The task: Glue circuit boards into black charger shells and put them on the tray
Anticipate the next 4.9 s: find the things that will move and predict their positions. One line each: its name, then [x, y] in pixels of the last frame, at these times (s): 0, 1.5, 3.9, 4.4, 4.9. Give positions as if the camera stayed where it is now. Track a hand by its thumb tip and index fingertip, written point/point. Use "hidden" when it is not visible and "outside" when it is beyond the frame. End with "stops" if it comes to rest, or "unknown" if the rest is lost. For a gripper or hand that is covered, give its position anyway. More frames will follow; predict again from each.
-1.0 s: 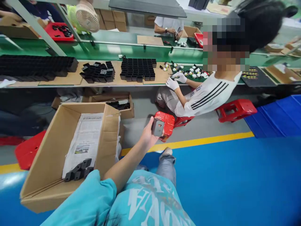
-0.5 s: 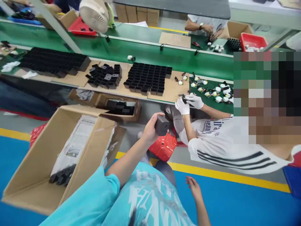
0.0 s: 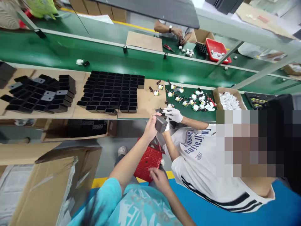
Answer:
dark gray charger shell: [161, 124] [168, 121] [183, 107] stops
left hand: [154, 116]/[160, 116] [167, 114]/[168, 115] [152, 109]/[148, 102] [152, 109]/[147, 103] [158, 114]/[158, 108]
right hand: [153, 171]/[149, 170] [170, 141]/[172, 129] unknown

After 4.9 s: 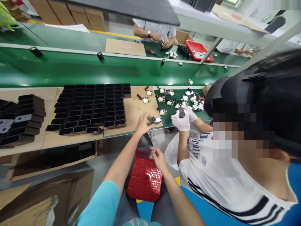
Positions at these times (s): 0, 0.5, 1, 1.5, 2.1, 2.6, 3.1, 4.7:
dark charger shell with circuit board: [155, 120] [148, 136] [151, 132] [155, 122] [156, 121] [154, 126] [154, 126] [146, 107]
left hand: [152, 124]/[151, 117] [148, 129]/[146, 135] [150, 132]/[148, 127] [142, 122]/[141, 119] [152, 126]/[151, 117] [152, 126]/[152, 120] [151, 125]/[153, 121] [141, 124]/[141, 121]

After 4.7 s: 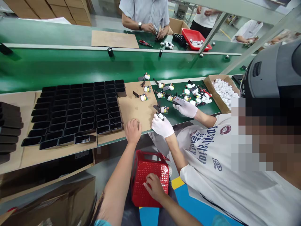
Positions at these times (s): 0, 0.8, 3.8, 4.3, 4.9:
dark gray charger shell: [179, 102] [179, 102] [179, 102] [179, 102] [188, 112]
left hand: [140, 124]/[140, 121] [139, 124]/[139, 121] [124, 220]/[122, 220] unknown
right hand: [146, 184]/[144, 185] [164, 132]/[157, 130] [154, 223]/[155, 221] [155, 167]/[155, 164] [185, 114]/[193, 109]

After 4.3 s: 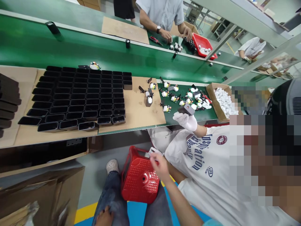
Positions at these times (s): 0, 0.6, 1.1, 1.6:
dark gray charger shell: [189, 110] [194, 112] [186, 184] hidden
right hand: [152, 162]/[152, 159] [189, 115]/[196, 112] [165, 175]/[189, 165] outside/[188, 214]

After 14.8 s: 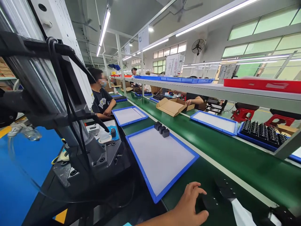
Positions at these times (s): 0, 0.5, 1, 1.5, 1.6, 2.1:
black charger with plug prongs: [210, 202] [210, 202] [210, 196] [215, 212] [215, 214] [217, 219]
left hand: [211, 223]/[210, 193] outside/[208, 176] [212, 212]/[213, 196] [210, 215]/[210, 206] [211, 214]/[212, 206] outside/[210, 205]

